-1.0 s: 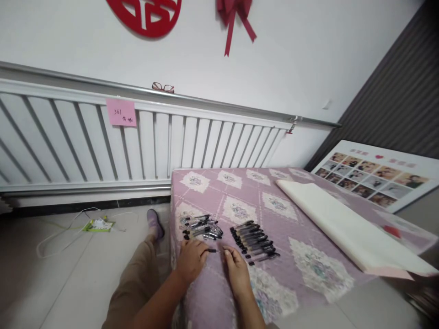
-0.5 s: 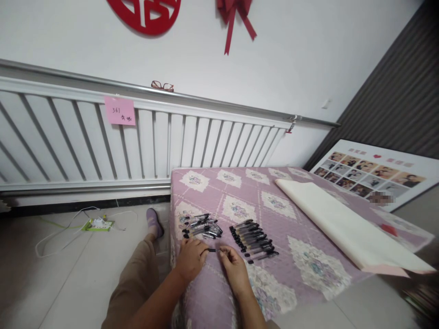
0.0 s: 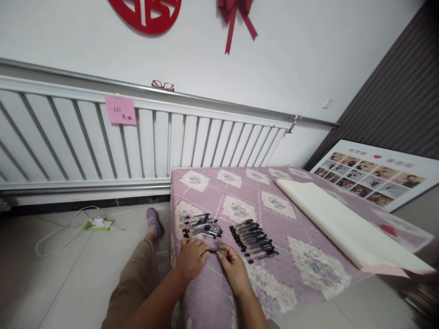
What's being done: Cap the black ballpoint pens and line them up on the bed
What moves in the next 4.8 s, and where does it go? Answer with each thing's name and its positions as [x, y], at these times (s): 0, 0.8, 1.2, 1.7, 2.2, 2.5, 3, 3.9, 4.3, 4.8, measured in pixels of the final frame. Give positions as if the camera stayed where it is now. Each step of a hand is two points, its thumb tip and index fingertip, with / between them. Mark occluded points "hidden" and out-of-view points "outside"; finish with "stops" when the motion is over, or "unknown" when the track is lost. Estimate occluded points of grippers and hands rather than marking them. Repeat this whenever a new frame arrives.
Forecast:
black ballpoint pen: [211, 251] [211, 251] [211, 251] [211, 251] [211, 250] [210, 250] [210, 250] [210, 251] [210, 246] [204, 238]
left hand: [208, 252]/[211, 251] [208, 251]/[210, 252] [208, 251]/[210, 251] [207, 251]/[209, 251] [208, 251]/[210, 250] [207, 251]/[210, 250] [208, 251]/[210, 251] [207, 251]/[210, 251] [204, 248]/[208, 247] [199, 242]/[203, 240]
right hand: [219, 253]/[218, 248] [217, 251]/[216, 255] [220, 248]/[216, 246] [218, 249]/[215, 250] [217, 250]/[216, 250] [217, 250]/[216, 254] [216, 252]/[215, 253] [216, 252]/[215, 255] [226, 247]/[221, 249] [209, 240]/[208, 233]

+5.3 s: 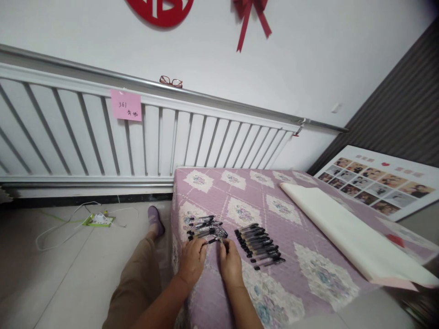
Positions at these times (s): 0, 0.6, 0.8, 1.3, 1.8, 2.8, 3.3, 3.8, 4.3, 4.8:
black ballpoint pen: [210, 241] [210, 242] [210, 241] [217, 242] [220, 251] [222, 255] [222, 255] [222, 255] [240, 261] [281, 263]
clear and black pen cap: [221, 239] [232, 253] [232, 253] [234, 253] [238, 252] [230, 255] [229, 256] [229, 256] [244, 261] [289, 261]
left hand: [204, 246]/[208, 244] [203, 245]/[207, 244] [204, 245]/[207, 244] [211, 244]/[215, 242] [212, 253]/[216, 252] [213, 257]/[216, 256] [214, 257]/[218, 257] [213, 259]/[217, 255] [211, 253]/[213, 248] [211, 253]/[214, 251]
right hand: [221, 243]/[220, 241] [228, 252]/[228, 248] [228, 252]/[228, 247] [230, 252]/[230, 247] [240, 251]/[237, 247] [231, 253]/[228, 248] [227, 254]/[224, 249] [227, 254]/[224, 248] [246, 257]/[246, 251] [287, 256]/[288, 254]

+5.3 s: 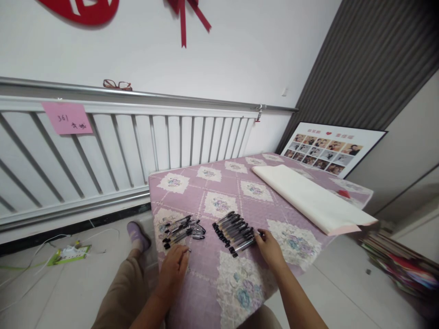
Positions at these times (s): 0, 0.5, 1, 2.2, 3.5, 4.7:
black ballpoint pen: hidden hidden hidden [185, 235] [187, 235] [193, 249]
left hand: [186, 254]/[190, 250] [185, 253]/[189, 249] [183, 251]/[187, 246] [181, 239]/[184, 235] [184, 241]/[185, 238] [185, 252]/[191, 249]
right hand: [255, 232]/[256, 229] [261, 238]/[260, 239] [211, 241]/[209, 241] [198, 243]/[193, 242] [207, 239]/[203, 234] [209, 244]/[208, 242]

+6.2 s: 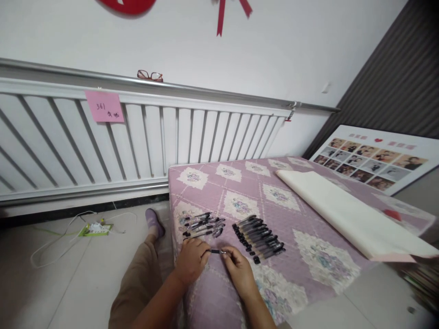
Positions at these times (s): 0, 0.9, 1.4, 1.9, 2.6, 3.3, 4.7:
black ballpoint pen: [215, 251] [215, 250] [216, 253] [217, 251] [218, 247] [228, 224] [227, 223]
left hand: [209, 252]/[211, 251] [209, 251]/[212, 251] [208, 254]/[211, 253] [208, 252]/[211, 250] [211, 248]/[214, 247] [224, 222]/[226, 221] [223, 221]/[225, 221]

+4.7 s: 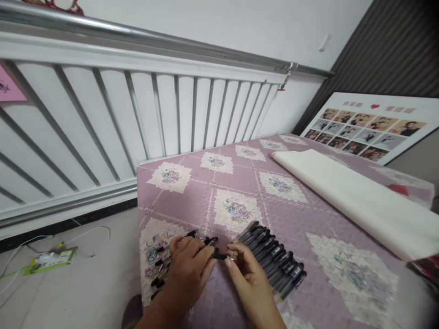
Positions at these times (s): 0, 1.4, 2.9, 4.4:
black ballpoint pen: [218, 256] [217, 256] [197, 236] [205, 244]
clear and black pen cap: [208, 264] [208, 264] [208, 264] [232, 250]
left hand: [212, 255]/[215, 251] [211, 254]/[214, 250] [191, 238]/[195, 232] [198, 245]/[201, 240]
right hand: [228, 258]/[225, 248] [225, 256]/[223, 261] [224, 256]/[220, 256] [233, 249]/[232, 244]

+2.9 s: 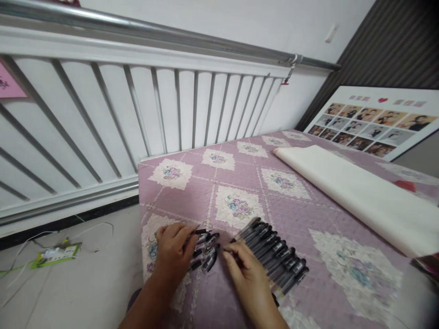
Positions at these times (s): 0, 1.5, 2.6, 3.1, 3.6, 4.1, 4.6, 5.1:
black ballpoint pen: [199, 232] [207, 240] [217, 248] [223, 245] [248, 248] [275, 250] [271, 252] [270, 254]
clear and black pen cap: [211, 260] [234, 246] [229, 249] [238, 243] [264, 243] [290, 244] [285, 243] [282, 244]
left hand: [193, 234]/[196, 228] [199, 240]/[203, 236] [208, 248]/[217, 241] [209, 248]/[212, 246] [213, 256]/[215, 247] [204, 249]/[209, 241] [203, 247]/[207, 240] [195, 239]/[199, 234]
right hand: [226, 252]/[222, 252] [235, 244]/[234, 240] [230, 247]/[227, 241] [241, 241]/[239, 234] unknown

